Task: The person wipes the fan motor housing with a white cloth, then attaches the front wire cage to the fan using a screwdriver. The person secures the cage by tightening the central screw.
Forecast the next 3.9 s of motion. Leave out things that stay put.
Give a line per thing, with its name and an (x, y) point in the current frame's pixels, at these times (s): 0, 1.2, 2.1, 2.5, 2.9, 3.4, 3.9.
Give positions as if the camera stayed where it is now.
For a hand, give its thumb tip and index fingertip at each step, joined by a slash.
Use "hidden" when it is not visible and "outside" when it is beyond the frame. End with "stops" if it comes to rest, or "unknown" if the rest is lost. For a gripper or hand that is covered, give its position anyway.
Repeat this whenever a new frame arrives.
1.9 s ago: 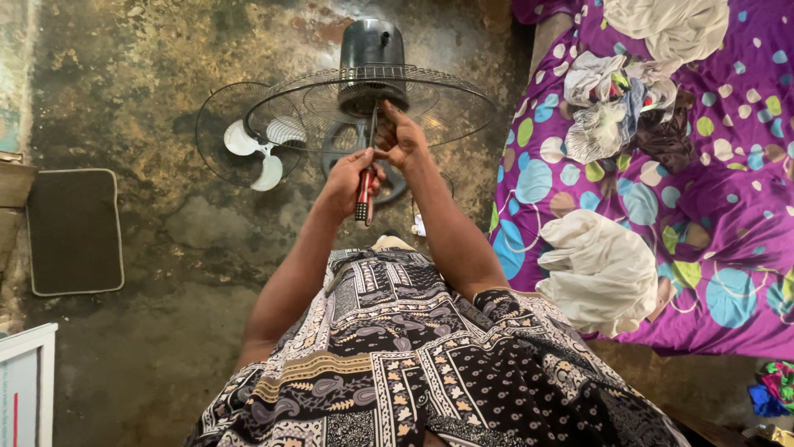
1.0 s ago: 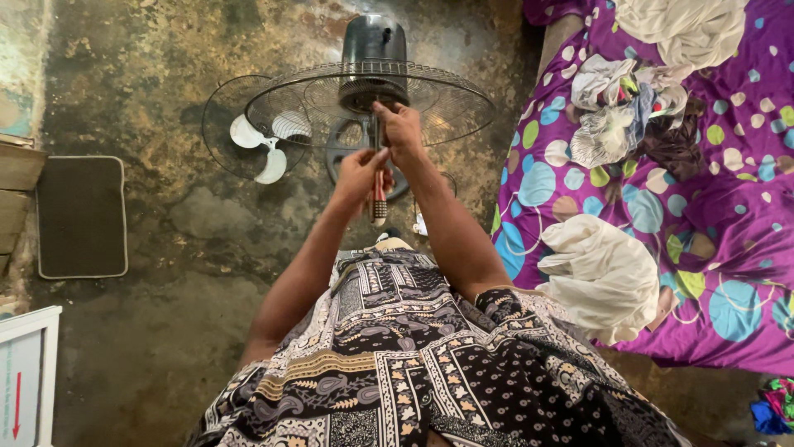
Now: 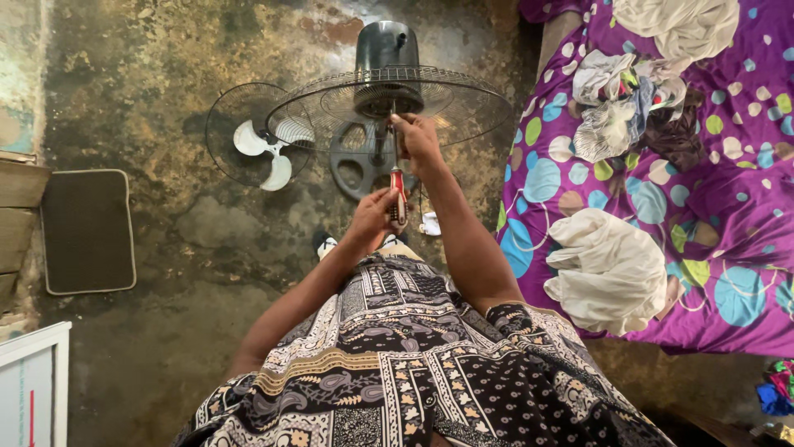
red-handled screwdriver: (397, 171) (385, 166) (387, 168) (389, 170) (377, 196) (354, 182) (371, 203)
left hand: (395, 189)/(405, 195) (386, 179)/(397, 182) (391, 177)/(400, 189) (391, 180)/(398, 192) (380, 218)/(379, 220) (343, 194)/(342, 189) (369, 215)/(364, 206)
right hand: (395, 118)/(390, 123) (386, 113)/(378, 122) (384, 114)/(378, 129) (388, 117)/(382, 131) (423, 138)/(414, 139) (434, 168)/(430, 170) (447, 170)/(430, 178)

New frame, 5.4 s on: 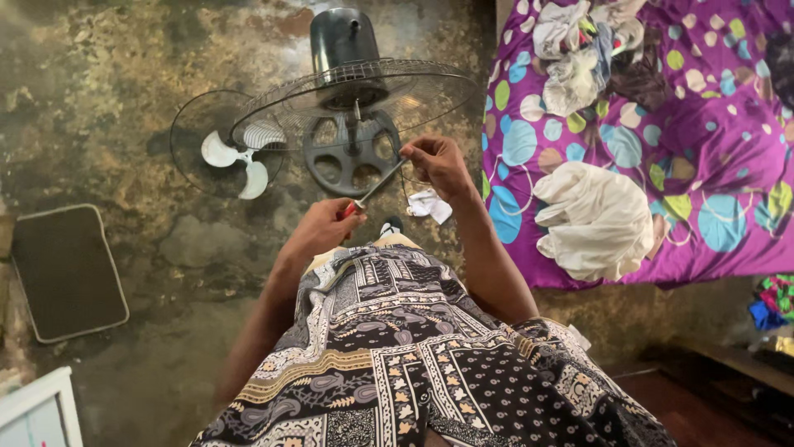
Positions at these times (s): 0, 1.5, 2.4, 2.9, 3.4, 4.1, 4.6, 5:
red-handled screwdriver: (361, 202) (359, 202) (359, 201) (358, 199) (338, 189) (335, 168) stops
left hand: (362, 217)/(359, 218) (362, 216)/(355, 214) (364, 212)/(357, 212) (364, 214)/(365, 209) (346, 197)/(346, 207) (344, 175)/(348, 181) stops
right hand: (410, 145)/(407, 153) (409, 136)/(403, 140) (396, 132)/(383, 137) (400, 129)/(376, 133) (386, 127)/(377, 131) (369, 107)/(364, 114) (365, 111)/(363, 118) (364, 112)/(360, 121)

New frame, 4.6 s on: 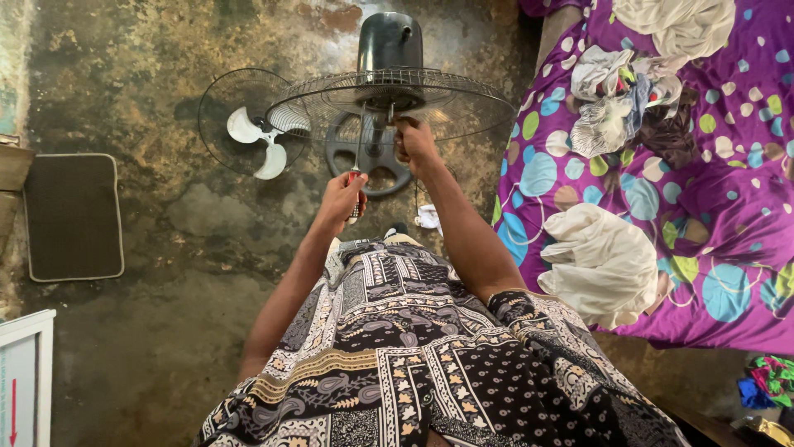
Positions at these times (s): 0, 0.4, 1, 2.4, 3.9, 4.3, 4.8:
red-handled screwdriver: (357, 166) (358, 166) (358, 168) (360, 168) (345, 151) (352, 160) (367, 164)
left hand: (364, 175)/(367, 183) (364, 175)/(368, 182) (363, 173)/(370, 181) (360, 174)/(371, 181) (347, 172)/(330, 149) (348, 172)/(354, 176) (362, 177)/(368, 171)
right hand: (398, 118)/(394, 125) (397, 119)/(391, 127) (384, 127)/(387, 139) (389, 76)/(406, 74) (371, 75)/(389, 64) (378, 94)/(400, 104) (384, 125)/(383, 131)

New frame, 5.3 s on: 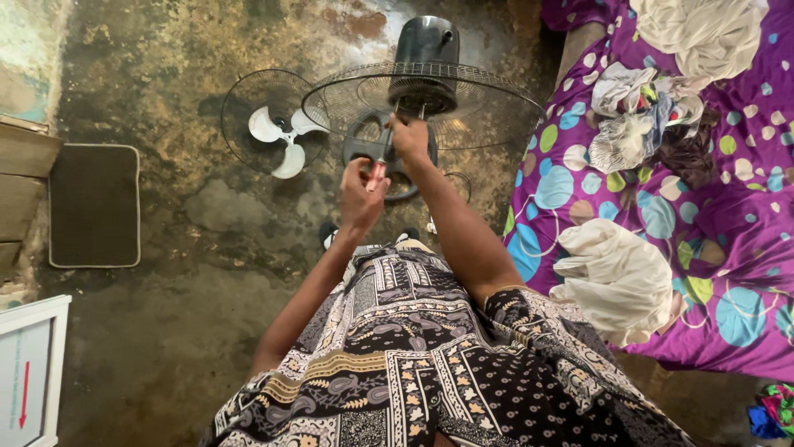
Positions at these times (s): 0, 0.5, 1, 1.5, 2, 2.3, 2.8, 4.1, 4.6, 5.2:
red-handled screwdriver: (382, 159) (383, 156) (385, 158) (377, 160) (377, 161) (363, 155) (368, 165) (364, 188) (394, 204) (396, 211)
black wire fan cage: (422, 104) (422, 104) (422, 104) (419, 107) (417, 108) (411, 107) (414, 114) (417, 122) stops
black fan motor housing: (426, 62) (426, 62) (426, 62) (425, 65) (427, 68) (427, 69) (424, 69) (424, 83) stops
left hand: (384, 178)/(369, 161) (385, 174)/(382, 170) (378, 173)/(392, 178) (371, 175)/(374, 170) (369, 172)/(381, 175) (365, 173)/(356, 159) (356, 174)/(366, 171) (365, 199)/(366, 194) (391, 217)/(390, 205) (393, 225)/(392, 211)
right hand: (391, 115)/(387, 123) (396, 113)/(389, 118) (394, 114)/(389, 120) (420, 109)/(416, 119) (410, 117)/(409, 119) (405, 116)/(405, 122) (407, 119)/(408, 125) (433, 144)/(424, 142) (462, 166)/(452, 153) (471, 166)/(458, 154)

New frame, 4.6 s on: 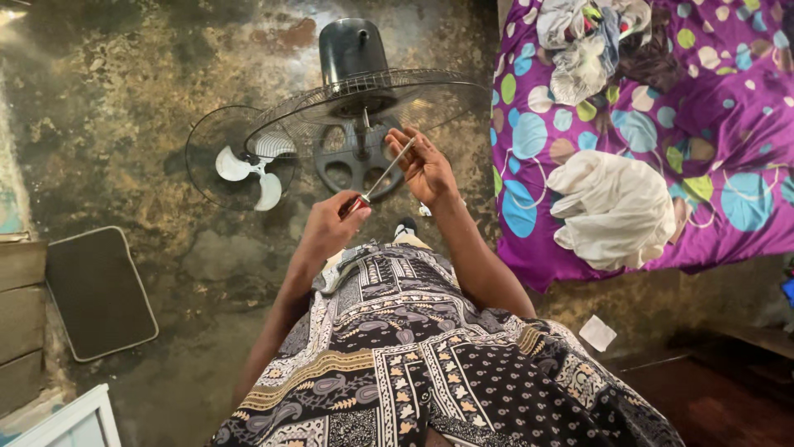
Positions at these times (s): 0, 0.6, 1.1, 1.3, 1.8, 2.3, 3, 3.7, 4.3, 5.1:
red-handled screwdriver: (367, 196) (370, 203) (366, 206) (367, 208) (369, 215) (368, 215) (369, 209) (366, 211) (358, 177) (356, 175)
black wire fan cage: (365, 103) (365, 103) (365, 103) (365, 103) (365, 103) (365, 103) (365, 103) (365, 103) (365, 103) (331, 118)
left hand: (366, 210)/(362, 199) (369, 217)/(365, 204) (366, 220)/(361, 210) (366, 221)/(362, 217) (365, 223)/(370, 236) (362, 221)/(373, 225) (368, 221)/(368, 210) (362, 225)/(364, 215) (360, 186)/(362, 186) (356, 181)/(363, 183)
right hand: (420, 137)/(407, 128) (429, 134)/(412, 127) (425, 133)/(407, 125) (422, 134)/(403, 126) (423, 136)/(403, 128) (417, 137)/(399, 131) (412, 140)/(405, 130) (427, 141)/(419, 135) (458, 126)/(454, 127) (441, 110)/(454, 95)

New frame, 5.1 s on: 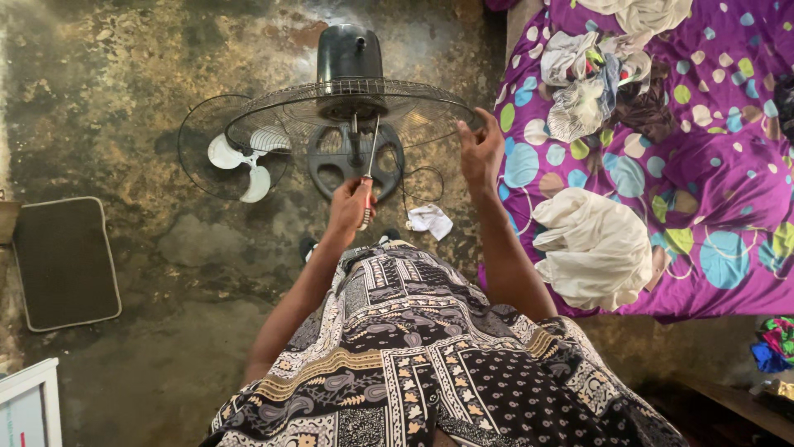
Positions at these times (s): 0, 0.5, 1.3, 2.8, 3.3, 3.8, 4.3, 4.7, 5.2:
red-handled screwdriver: (368, 175) (373, 175) (362, 174) (368, 173) (368, 181) (363, 191) (352, 199) (263, 169) (251, 134)
black wire fan cage: (355, 115) (340, 116) (333, 114) (331, 114) (335, 120) (362, 107) (362, 107) (362, 107) (379, 98)
left hand: (368, 181)/(373, 184) (373, 185)/(380, 179) (359, 179)/(373, 188) (370, 175)/(374, 168) (381, 190)/(366, 174) (378, 205)/(371, 185) (362, 210)/(363, 194) (283, 164)/(268, 155) (274, 125)/(263, 122)
right hand: (461, 124)/(475, 112) (454, 118)/(461, 114) (449, 120)/(456, 116) (447, 122)/(458, 115) (453, 120)/(463, 116) (431, 151)/(426, 150) (397, 134)/(395, 135) (483, 125)/(504, 124) (492, 107)/(495, 110)

